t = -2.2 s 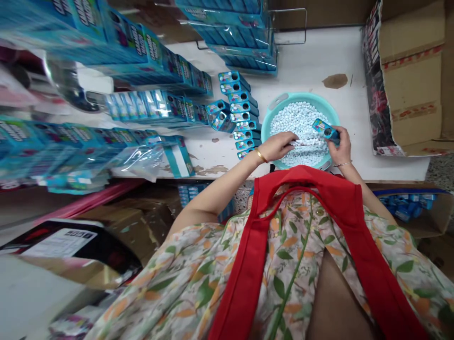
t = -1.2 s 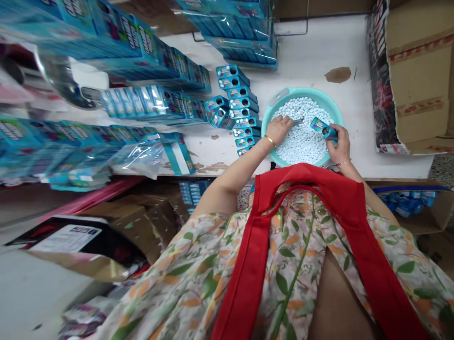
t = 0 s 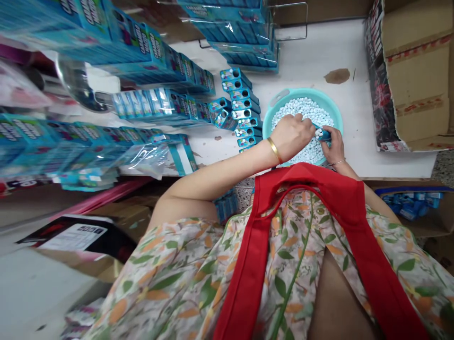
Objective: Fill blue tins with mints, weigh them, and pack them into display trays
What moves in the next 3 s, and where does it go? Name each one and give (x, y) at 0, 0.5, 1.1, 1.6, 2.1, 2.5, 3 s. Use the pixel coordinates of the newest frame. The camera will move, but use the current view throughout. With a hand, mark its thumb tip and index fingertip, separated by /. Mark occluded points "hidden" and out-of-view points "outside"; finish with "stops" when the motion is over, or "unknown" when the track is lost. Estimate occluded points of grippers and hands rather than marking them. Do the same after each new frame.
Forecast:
blue mint tin: (323, 134) (324, 127) (330, 126) (320, 135) (318, 133) (326, 126) (317, 132)
narrow metal scoop: (315, 126) (303, 132) (306, 146) (311, 128) (294, 123) (304, 143) (310, 130)
left hand: (305, 129)/(307, 131) (297, 134)/(301, 133) (302, 151)/(306, 144) (297, 132)/(303, 129) (285, 128)/(290, 125) (299, 149)/(302, 144) (297, 132)/(299, 133)
right hand: (321, 140)/(322, 129) (325, 135)/(329, 124) (329, 135)/(335, 123) (319, 140)/(319, 129) (318, 140)/(323, 129) (323, 135)/(332, 125) (317, 138)/(320, 129)

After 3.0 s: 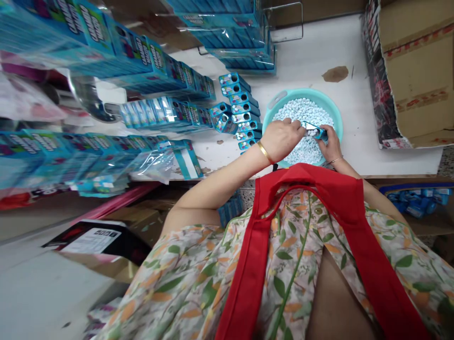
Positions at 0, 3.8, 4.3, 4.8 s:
blue mint tin: (317, 132) (268, 148) (290, 183) (286, 165)
white digital scale: hidden hidden (190, 177) (241, 159)
right hand: (317, 138)/(320, 129) (262, 159)/(279, 149) (292, 190)/(294, 177) (288, 171)/(292, 160)

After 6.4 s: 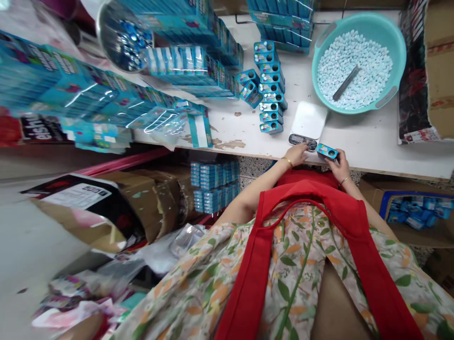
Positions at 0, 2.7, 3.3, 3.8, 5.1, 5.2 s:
blue mint tin: (327, 153) (300, 129) (294, 135) stops
white digital scale: (308, 127) (297, 138) stops
left hand: (307, 158)/(310, 150) (299, 135)/(303, 123) (289, 139)/(292, 131) (283, 148)/(289, 144) (274, 151)/(276, 147) (274, 150)/(276, 147)
right hand: (326, 160)/(332, 151) (309, 175)/(310, 174) (319, 167)/(320, 165) unknown

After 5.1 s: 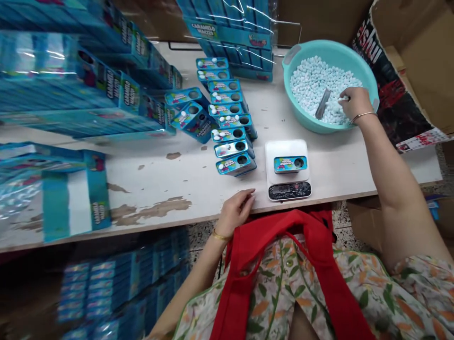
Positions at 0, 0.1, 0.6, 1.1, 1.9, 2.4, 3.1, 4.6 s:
blue mint tin: (290, 164) (290, 164) (290, 164) (290, 164) (290, 164) (290, 164) (340, 157) (267, 85)
left hand: (254, 197)/(256, 191) (254, 197)/(255, 190) (254, 199)/(256, 193) (253, 200)/(256, 194) (253, 198)/(255, 193) (253, 197)/(255, 193) (334, 163)/(335, 149) (250, 171)/(243, 168)
right hand: (339, 105)/(337, 103) (343, 98)/(342, 97) (321, 112)/(323, 114) (293, 165)/(297, 158) (331, 156)/(327, 160) (318, 152)/(323, 156) (332, 181)/(330, 182) (320, 182)/(316, 179)

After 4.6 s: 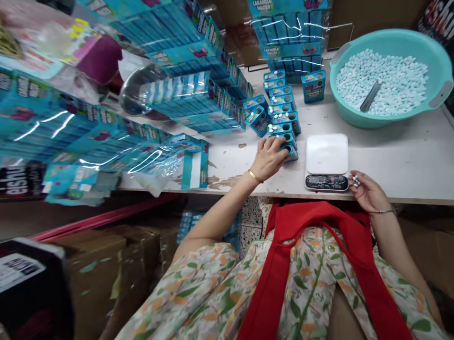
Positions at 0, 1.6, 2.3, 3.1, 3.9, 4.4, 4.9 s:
blue mint tin: (287, 152) (329, 146) stops
right hand: (356, 175)/(353, 174) (365, 180)/(363, 179) (350, 163)/(354, 161) (340, 131)/(347, 138) (353, 178)/(355, 180) (355, 181)/(357, 180) (356, 166)/(359, 168)

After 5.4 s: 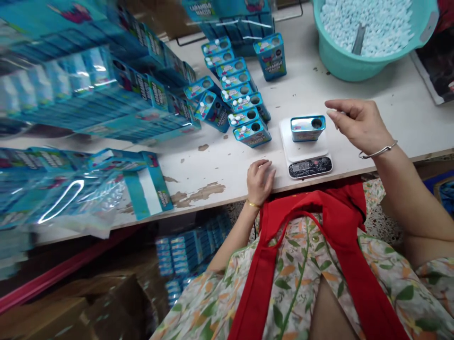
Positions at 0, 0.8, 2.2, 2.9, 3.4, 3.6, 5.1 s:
blue mint tin: (307, 127) (278, 62) (273, 65) stops
left hand: (274, 171)/(273, 162) (275, 70)/(275, 49) (267, 156)/(266, 153) (270, 165)/(269, 162) (298, 155)/(291, 133) (317, 148)/(310, 124) (271, 170)/(265, 162)
right hand: (323, 116)/(324, 111) (351, 145)/(346, 146) (343, 162)/(343, 165) (315, 123)/(320, 123) (304, 107)/(306, 103) (310, 95)/(312, 87) (360, 6)/(374, 8)

